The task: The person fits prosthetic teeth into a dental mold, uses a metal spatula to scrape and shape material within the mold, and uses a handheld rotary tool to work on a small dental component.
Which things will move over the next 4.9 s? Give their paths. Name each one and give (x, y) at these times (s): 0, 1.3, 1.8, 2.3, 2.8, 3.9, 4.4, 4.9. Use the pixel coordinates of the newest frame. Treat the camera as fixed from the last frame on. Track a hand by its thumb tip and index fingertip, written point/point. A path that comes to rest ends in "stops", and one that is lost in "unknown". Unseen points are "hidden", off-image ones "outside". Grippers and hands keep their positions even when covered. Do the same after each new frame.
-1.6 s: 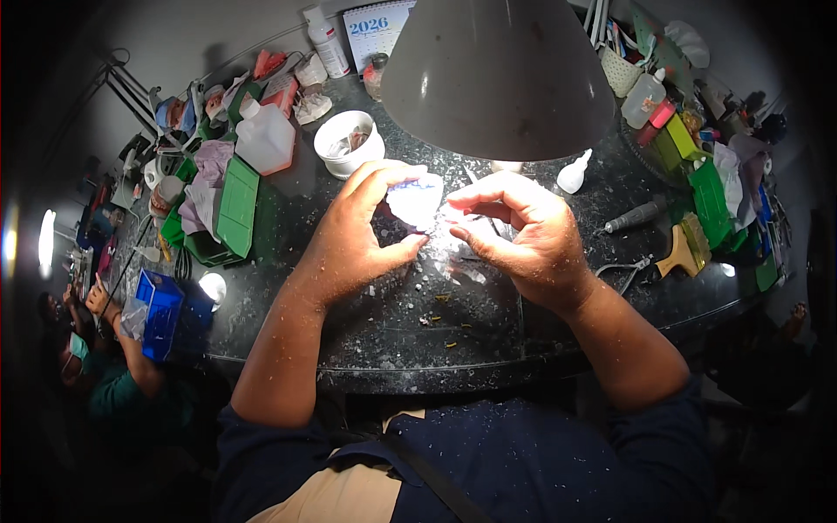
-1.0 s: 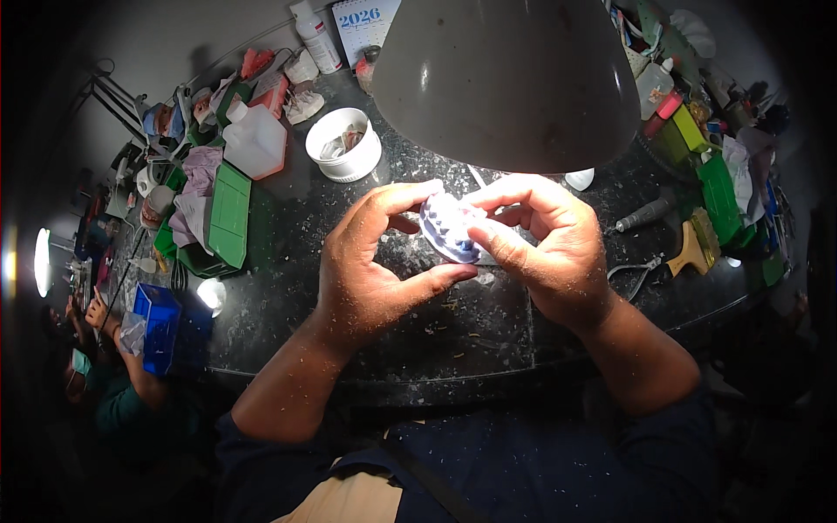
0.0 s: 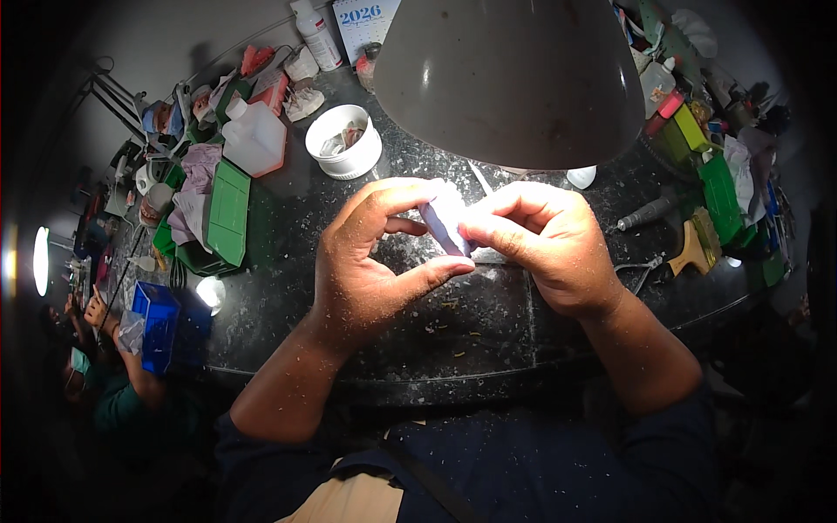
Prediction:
pale blue dental mold: (445, 220) (450, 232) (454, 221) (452, 248) (463, 231) (458, 223) (460, 217) (464, 238)
left hand: (458, 271)/(432, 190) (454, 275)/(445, 203) (406, 210)/(453, 190) (403, 213)/(456, 215) (420, 208)/(453, 203) (451, 230)/(468, 211) (444, 223)/(463, 207) (427, 212)/(450, 190)
right hand: (478, 226)/(465, 226) (473, 238)/(465, 240) (492, 216)/(495, 189) (474, 239)/(468, 207) (475, 226)/(479, 208) (469, 240)/(476, 209) (468, 234)/(477, 214) (477, 212)/(472, 208)

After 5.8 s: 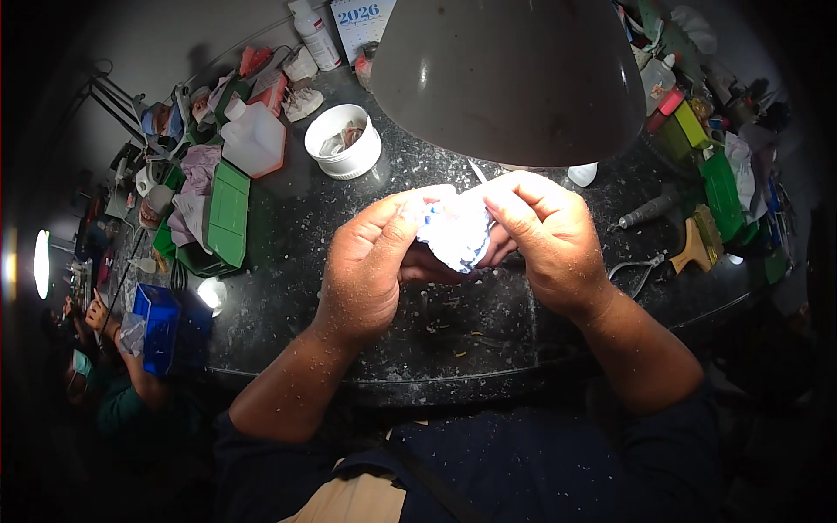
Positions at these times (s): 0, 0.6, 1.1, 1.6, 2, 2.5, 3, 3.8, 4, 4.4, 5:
pale blue dental mold: (456, 233) (456, 227) (438, 217) (444, 214) (442, 216) (443, 236) (443, 240) stops
left hand: (409, 204)/(441, 196) (407, 202)/(448, 205) (440, 228)/(436, 186) (438, 233)/(436, 186) (441, 237)/(434, 191) (439, 234)/(433, 191) (435, 233)/(428, 199) stops
right hand: (487, 198)/(470, 206) (487, 194)/(469, 208) (472, 219)/(463, 194) (476, 225)/(464, 192) (477, 226)/(463, 196) (478, 219)/(464, 209) (474, 226)/(464, 221) stops

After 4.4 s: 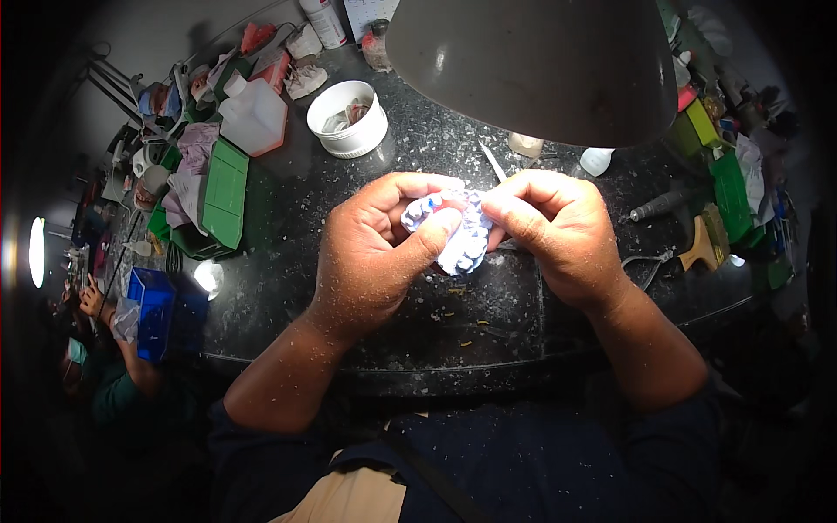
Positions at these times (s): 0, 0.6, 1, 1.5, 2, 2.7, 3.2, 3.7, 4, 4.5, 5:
pale blue dental mold: (454, 231) (451, 226) (457, 221) (464, 211) (469, 225) (467, 240) (469, 218) (442, 205) (441, 209) (439, 214) (437, 215)
small pink partial denture: (452, 203) (449, 200) (459, 195) hidden hidden hidden (474, 227) hidden hidden hidden hidden
left hand: (450, 220)/(452, 188) (444, 221)/(451, 178) (429, 209)/(451, 171) (416, 175)/(460, 186) (421, 194)/(455, 198) (431, 208)/(462, 197) (448, 208)/(473, 185) (451, 218)/(439, 174) (451, 226)/(437, 181) (464, 242)/(442, 185) (457, 247)/(442, 194)
right hand: (487, 207)/(475, 209) (487, 203)/(476, 207) (492, 193)/(483, 210) (495, 186)/(483, 217) (488, 206)/(481, 229) (469, 225)/(479, 246) (498, 194)/(491, 178) (489, 218)/(480, 211) (489, 222)/(478, 217) (485, 232)/(479, 219) (485, 230)/(479, 205)

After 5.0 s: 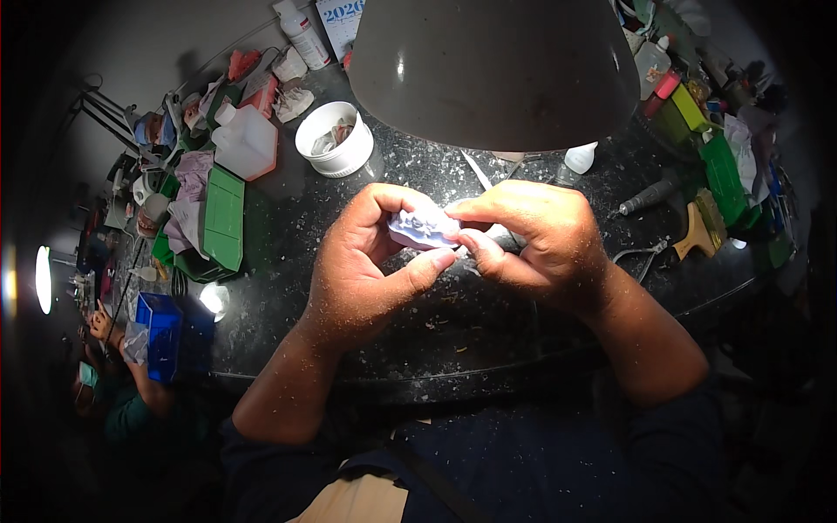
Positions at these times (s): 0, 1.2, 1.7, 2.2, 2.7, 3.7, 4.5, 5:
pale blue dental mold: (422, 229) (428, 227) (430, 230) (435, 236) (435, 235) (432, 233) (435, 242) (441, 239)
small pink partial denture: hidden (448, 231) (452, 225) (454, 228) (457, 230) hidden hidden (467, 222)
left hand: (444, 258)/(426, 209) (440, 250)/(425, 193) (448, 254)/(435, 204) (454, 262)/(439, 213) (452, 261)/(441, 211) (453, 257)/(441, 210) (455, 268)/(448, 215) (458, 271)/(449, 216)
right hand: (470, 240)/(462, 216) (466, 240)/(468, 219) (475, 243)/(473, 226) (487, 246)/(481, 234) (472, 247)/(479, 235) (470, 242)/(469, 211) (469, 242)/(468, 223) (487, 228)/(473, 211)

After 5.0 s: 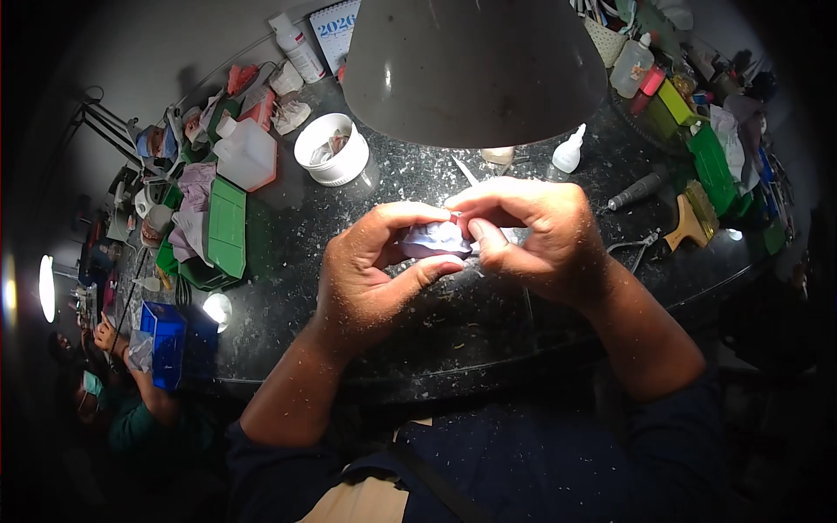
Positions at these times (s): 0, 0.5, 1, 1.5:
small pink partial denture: (459, 222) (451, 210) (458, 200) (465, 190)
left hand: (452, 269)/(441, 217) (437, 263)/(424, 203) (426, 275)/(404, 221) (430, 263)/(417, 223)
right hand: (477, 228)/(464, 212) (471, 222)/(455, 195) (478, 206)/(461, 179) (484, 194)/(464, 175)

